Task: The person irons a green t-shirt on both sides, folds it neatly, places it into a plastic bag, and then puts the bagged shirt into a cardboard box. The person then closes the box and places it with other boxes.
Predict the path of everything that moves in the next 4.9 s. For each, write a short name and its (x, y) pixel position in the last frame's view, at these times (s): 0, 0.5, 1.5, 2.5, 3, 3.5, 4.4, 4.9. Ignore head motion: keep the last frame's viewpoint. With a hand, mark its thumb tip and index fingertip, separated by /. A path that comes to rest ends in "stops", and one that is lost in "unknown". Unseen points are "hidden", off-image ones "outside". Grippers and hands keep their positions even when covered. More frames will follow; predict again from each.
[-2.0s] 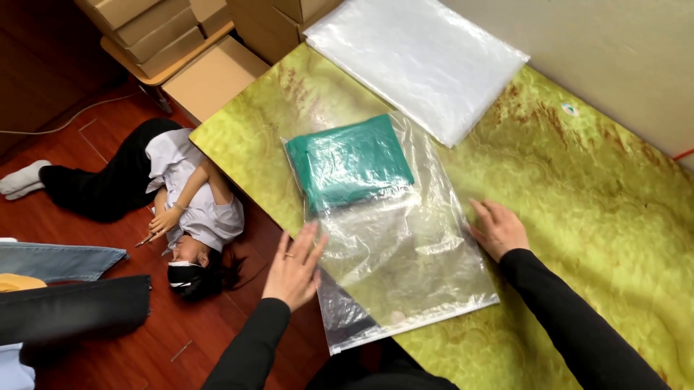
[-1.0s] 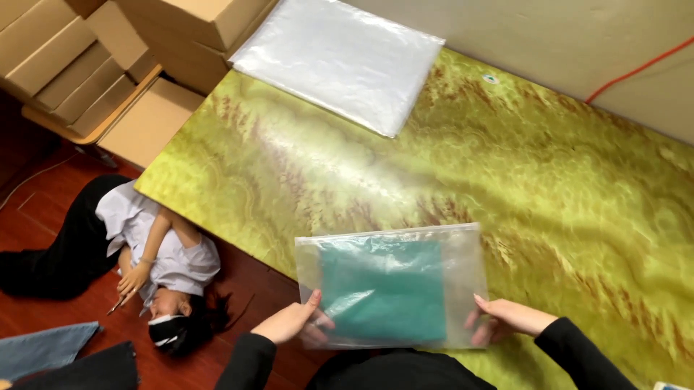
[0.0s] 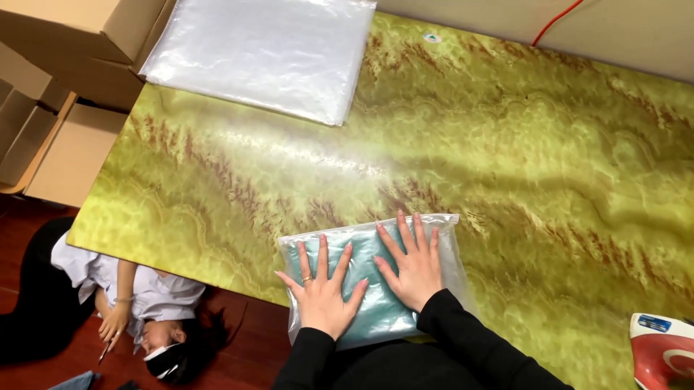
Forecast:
green t-shirt in clear plastic bag: (372, 281) (373, 284) (355, 230) (250, 214) (217, 193) stops
flat cardboard box with hinged lid: (76, 24) (76, 24) (76, 24) (76, 24) (76, 24) (76, 24) outside (287, 69)
left hand: (368, 280)/(350, 242) (288, 255)/(264, 250) (260, 285)/(261, 281) (162, 238)/(162, 237) (115, 201)/(119, 202) (88, 40)/(105, 64) (86, 70)/(98, 75) (326, 242)/(301, 211)
right hand: (375, 259)/(377, 225) (445, 226)/(463, 210) (464, 256)/(459, 244) (320, 252)/(324, 250) (307, 225)/(306, 233) (272, 108)/(280, 112) (270, 107)/(275, 110) (370, 196)/(385, 183)

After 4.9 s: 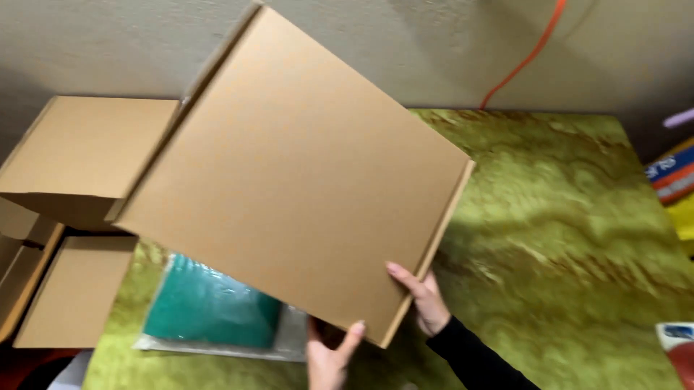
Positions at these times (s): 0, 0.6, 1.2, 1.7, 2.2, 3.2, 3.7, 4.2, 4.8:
green t-shirt in clear plastic bag: (220, 311) (220, 311) (220, 311) (220, 311) (220, 311) (220, 311) (236, 294) (239, 294) (491, 302)
flat cardboard box with hinged lid: (298, 179) (496, 280) (492, 286) (498, 300) (553, 288) (494, 238) stops
left hand: (359, 325)/(325, 297) (391, 322)/(365, 321) (408, 369)/(388, 347) (408, 371)/outside (468, 215)/(446, 186) (256, 353)/(258, 340) (155, 283)/(158, 290) (164, 290)/(166, 292) (395, 287)/(389, 292)
right hand: (391, 270)/(398, 253) (594, 300)/(575, 287) (591, 293)/(561, 290) (602, 291)/(564, 285) (613, 313)/(579, 303) (445, 298)/(443, 284) (323, 284)/(327, 286) (320, 280)/(321, 283) (579, 276)/(581, 272)

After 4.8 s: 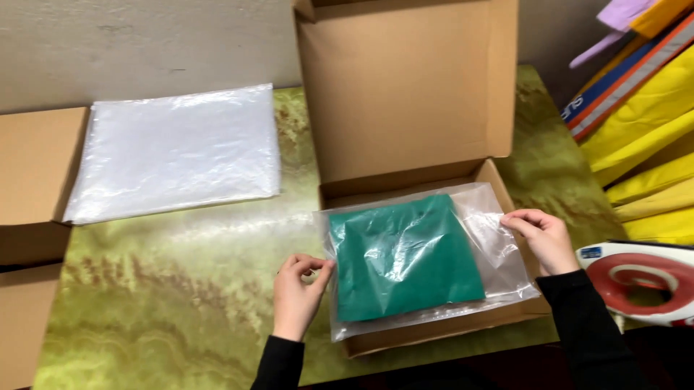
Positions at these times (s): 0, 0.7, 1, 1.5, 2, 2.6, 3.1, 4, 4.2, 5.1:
green t-shirt in clear plastic bag: (421, 260) (451, 253) (451, 253) (451, 253) hidden hidden hidden hidden hidden hidden
flat cardboard box with hinged lid: (418, 179) (418, 179) (425, 195) (436, 226) (436, 260) (429, 251) (463, 222) (472, 218) (473, 217) (414, 268)
left hand: (333, 263)/(330, 269) (337, 152)/(317, 142) (341, 125)/(314, 121) (296, 249)/(319, 225) unknown
right hand: (504, 221)/(505, 217) (522, 266)/(530, 240) (528, 265)/(527, 252) (533, 231)/(530, 225) (566, 277)/(553, 264) (546, 273)/(532, 266) (631, 194)/(600, 165) (599, 171)/(604, 154) (592, 185)/(603, 156) (538, 231)/(508, 232)

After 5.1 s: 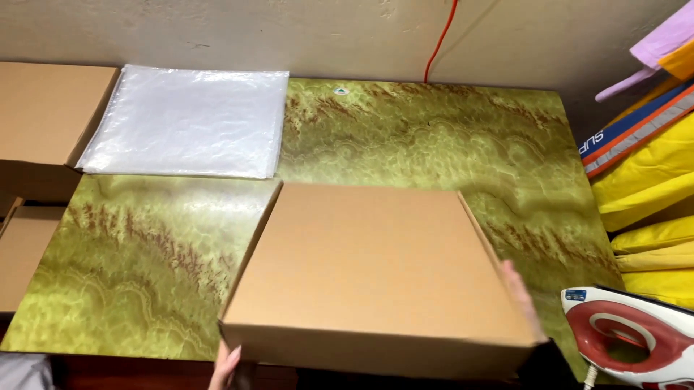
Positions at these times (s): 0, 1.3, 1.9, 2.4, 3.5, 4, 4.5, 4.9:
flat cardboard box with hinged lid: (374, 273) (11, 252) outside outside outside hidden hidden hidden
left hand: (243, 343)/(233, 321) (48, 337)/(51, 333) outside outside/(1, 303) (149, 313)/(153, 301) (311, 272)/(316, 258) unknown
right hand: (498, 258)/(476, 255) (144, 263)/(170, 221) (136, 233)/(139, 239) (143, 234)/(149, 240) (293, 262)/(293, 256) (468, 363)/(464, 348) outside outside

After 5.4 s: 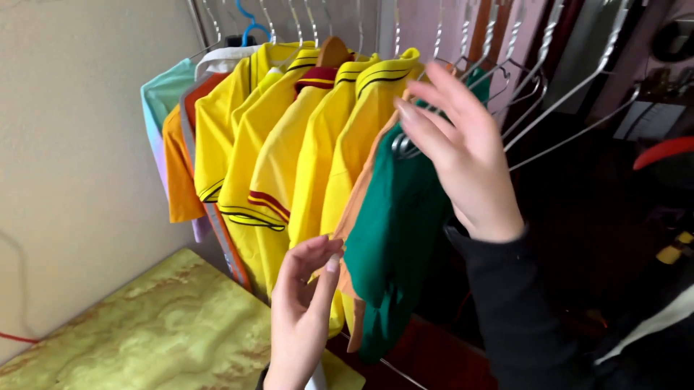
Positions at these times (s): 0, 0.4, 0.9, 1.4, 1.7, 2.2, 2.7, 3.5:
green t-shirt with dark print: (396, 227) (396, 227) (413, 214) (416, 258) (445, 268) (441, 288) (421, 296) (366, 382)
silver wire hanger: (464, 49) (464, 49) (472, 44) (451, 67) (471, 90) (463, 82) (445, 87) (412, 106)
left hand: (332, 261)/(329, 242) (353, 201)/(340, 184) (358, 179)/(343, 155) (439, 138)/(442, 144) (503, 157)/(463, 189) (468, 196)/(440, 218) (443, 220)/(413, 243) (363, 291)/(354, 324)
right hand: (407, 115)/(430, 66) (416, 51)/(449, 44) (455, 51)/(443, 66) (434, 73)/(422, 69) (455, 85)/(466, 99) (449, 78)/(460, 84) (447, 48)/(439, 45) (449, 71)/(441, 85)

